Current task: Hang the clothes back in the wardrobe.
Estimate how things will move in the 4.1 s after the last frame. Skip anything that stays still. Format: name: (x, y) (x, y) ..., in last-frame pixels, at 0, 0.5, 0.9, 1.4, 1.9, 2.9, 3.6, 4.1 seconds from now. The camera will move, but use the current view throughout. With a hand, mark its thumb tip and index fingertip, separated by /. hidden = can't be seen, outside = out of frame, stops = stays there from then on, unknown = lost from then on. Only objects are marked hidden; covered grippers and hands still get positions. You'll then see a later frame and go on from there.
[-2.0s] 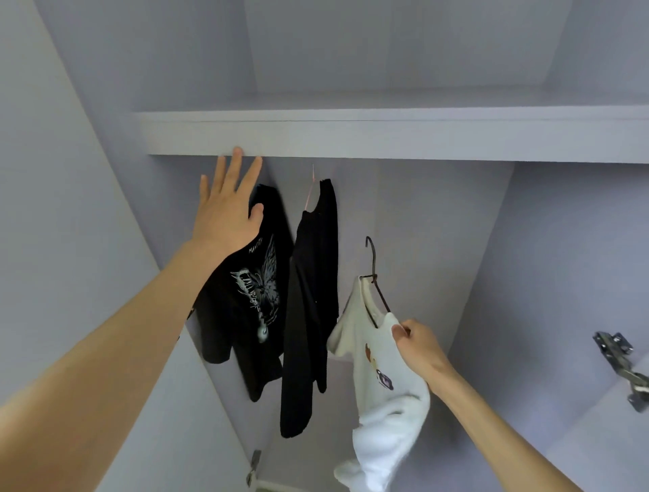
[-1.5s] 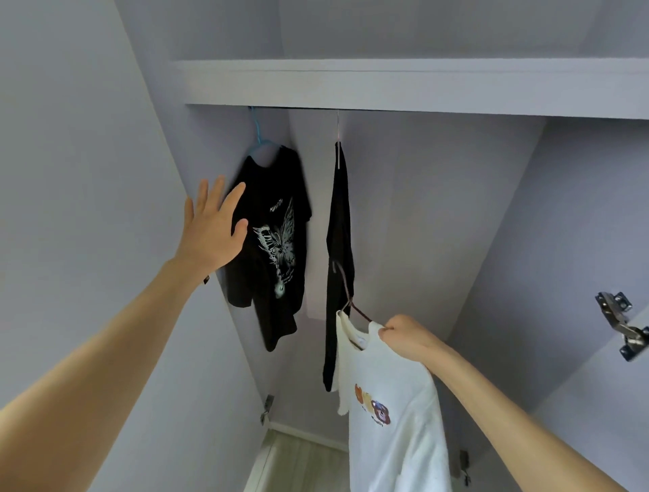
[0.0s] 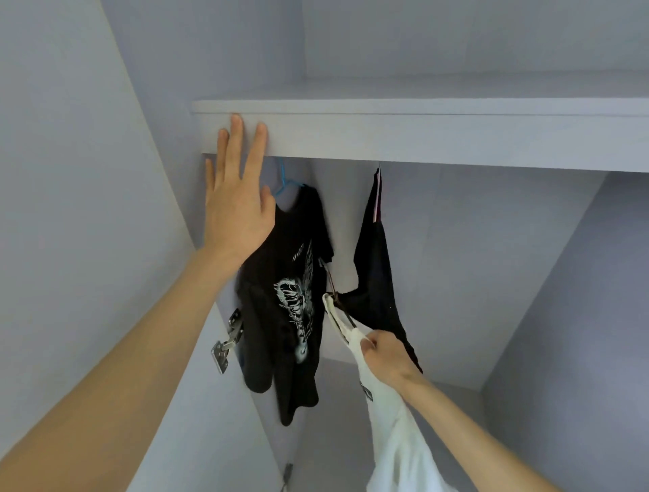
white T-shirt with cartoon print: (393, 421) (356, 442) (372, 451) (458, 454) outside (379, 403) (291, 285) (298, 284)
black long-sleeved top: (377, 279) (377, 279) (377, 279) (407, 284) (442, 311) (424, 277) stops
left hand: (260, 190)/(254, 127) (291, 266)/(287, 234) (307, 261)/(293, 226) (377, 262)/(374, 249) (434, 297)/(428, 280) (348, 251)/(358, 239) (261, 116)/(256, 81) (261, 115)/(258, 82)
right hand: (367, 338)/(368, 354) (357, 368)/(361, 382) (400, 383)/(406, 401) (486, 389)/(488, 408) (523, 441)/(520, 454) (379, 332)/(382, 350) (319, 198)/(314, 208) (298, 211)/(297, 218)

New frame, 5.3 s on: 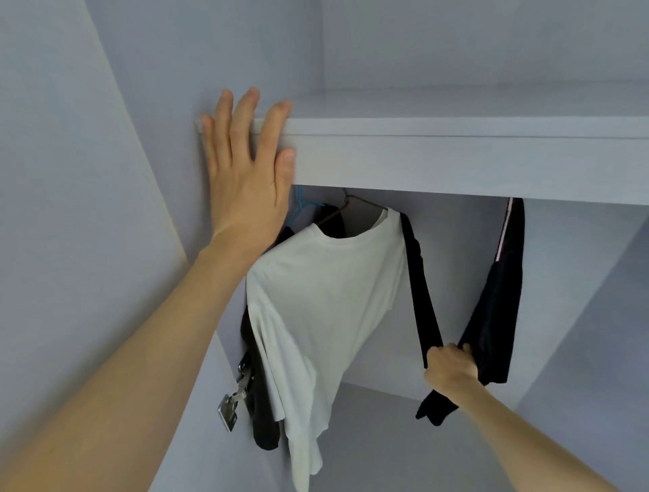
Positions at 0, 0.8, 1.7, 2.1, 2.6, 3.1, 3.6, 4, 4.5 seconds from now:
white T-shirt with cartoon print: (319, 309) (348, 322) (314, 318) (327, 277) (331, 345) stops
black long-sleeved top: (494, 320) (475, 329) (496, 356) stops
left hand: (281, 138)/(276, 97) (296, 288)/(301, 244) (269, 295)/(268, 265) (280, 352)/(269, 305) outside unknown
right hand: (436, 361)/(436, 365) (442, 392)/(446, 367) (291, 244)/(288, 235) (285, 295)/(287, 262) outside unknown

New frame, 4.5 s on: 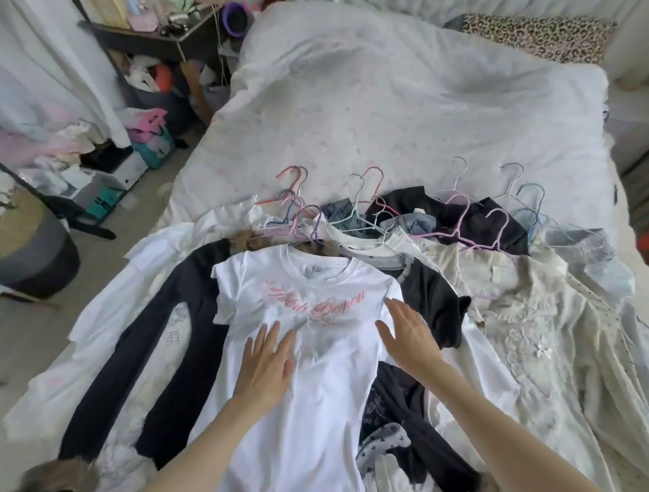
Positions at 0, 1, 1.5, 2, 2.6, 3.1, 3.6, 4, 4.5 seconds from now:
white T-shirt with pink lettering: (304, 365) (312, 336) outside hidden hidden hidden hidden hidden hidden
left hand: (286, 363)/(287, 343) (277, 269)/(284, 255) outside/(638, 363) unknown
right hand: (378, 319)/(385, 295) (402, 270)/(406, 280) outside unknown

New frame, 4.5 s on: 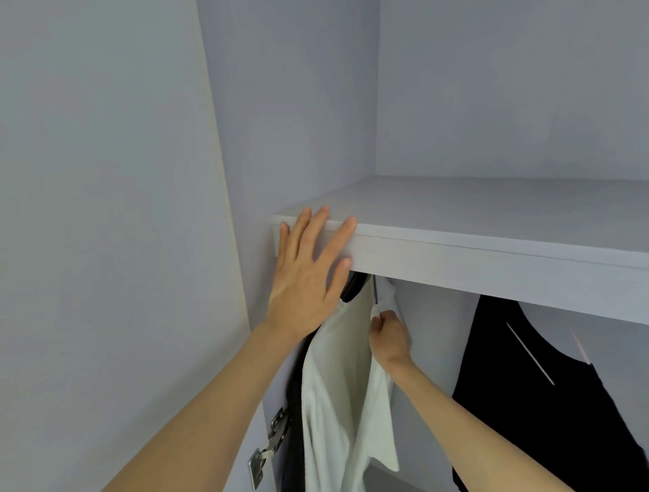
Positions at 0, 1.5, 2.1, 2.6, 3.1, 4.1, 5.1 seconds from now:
left hand: (345, 251)/(346, 215) (266, 453)/(268, 390) unknown
right hand: (381, 314)/(377, 325) (311, 420)/(308, 367) unknown

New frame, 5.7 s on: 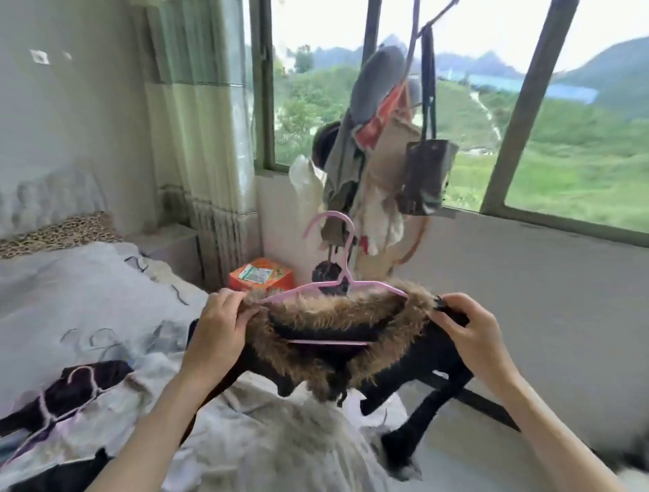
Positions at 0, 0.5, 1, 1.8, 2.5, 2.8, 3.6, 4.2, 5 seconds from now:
black fur-trimmed cardigan: (330, 365) (559, 448) outside hidden hidden hidden hidden hidden hidden
left hand: (245, 313)/(242, 304) (493, 309)/(503, 306) outside unknown
right hand: (427, 313)/(430, 306) outside outside unknown

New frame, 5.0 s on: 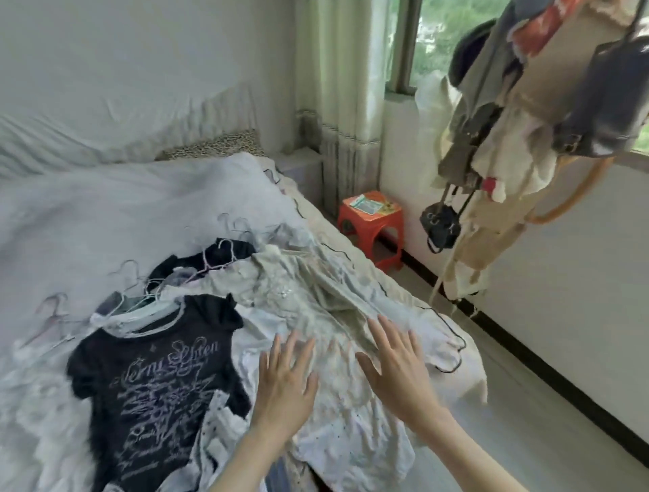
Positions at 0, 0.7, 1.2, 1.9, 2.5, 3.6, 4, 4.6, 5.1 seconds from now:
black T-shirt with star-patterned collar: (157, 391) (157, 391) (157, 391) (168, 372) (226, 306) outside outside hidden hidden
left hand: (317, 363)/(311, 327) (180, 362)/(175, 355) (144, 361)/(142, 346) (135, 351)/(140, 351) (196, 246)/(196, 249) outside unknown
right hand: (357, 345)/(369, 330) (224, 305)/(230, 292) (192, 299)/(194, 290) (184, 290)/(188, 292) (285, 239)/(284, 240) unknown

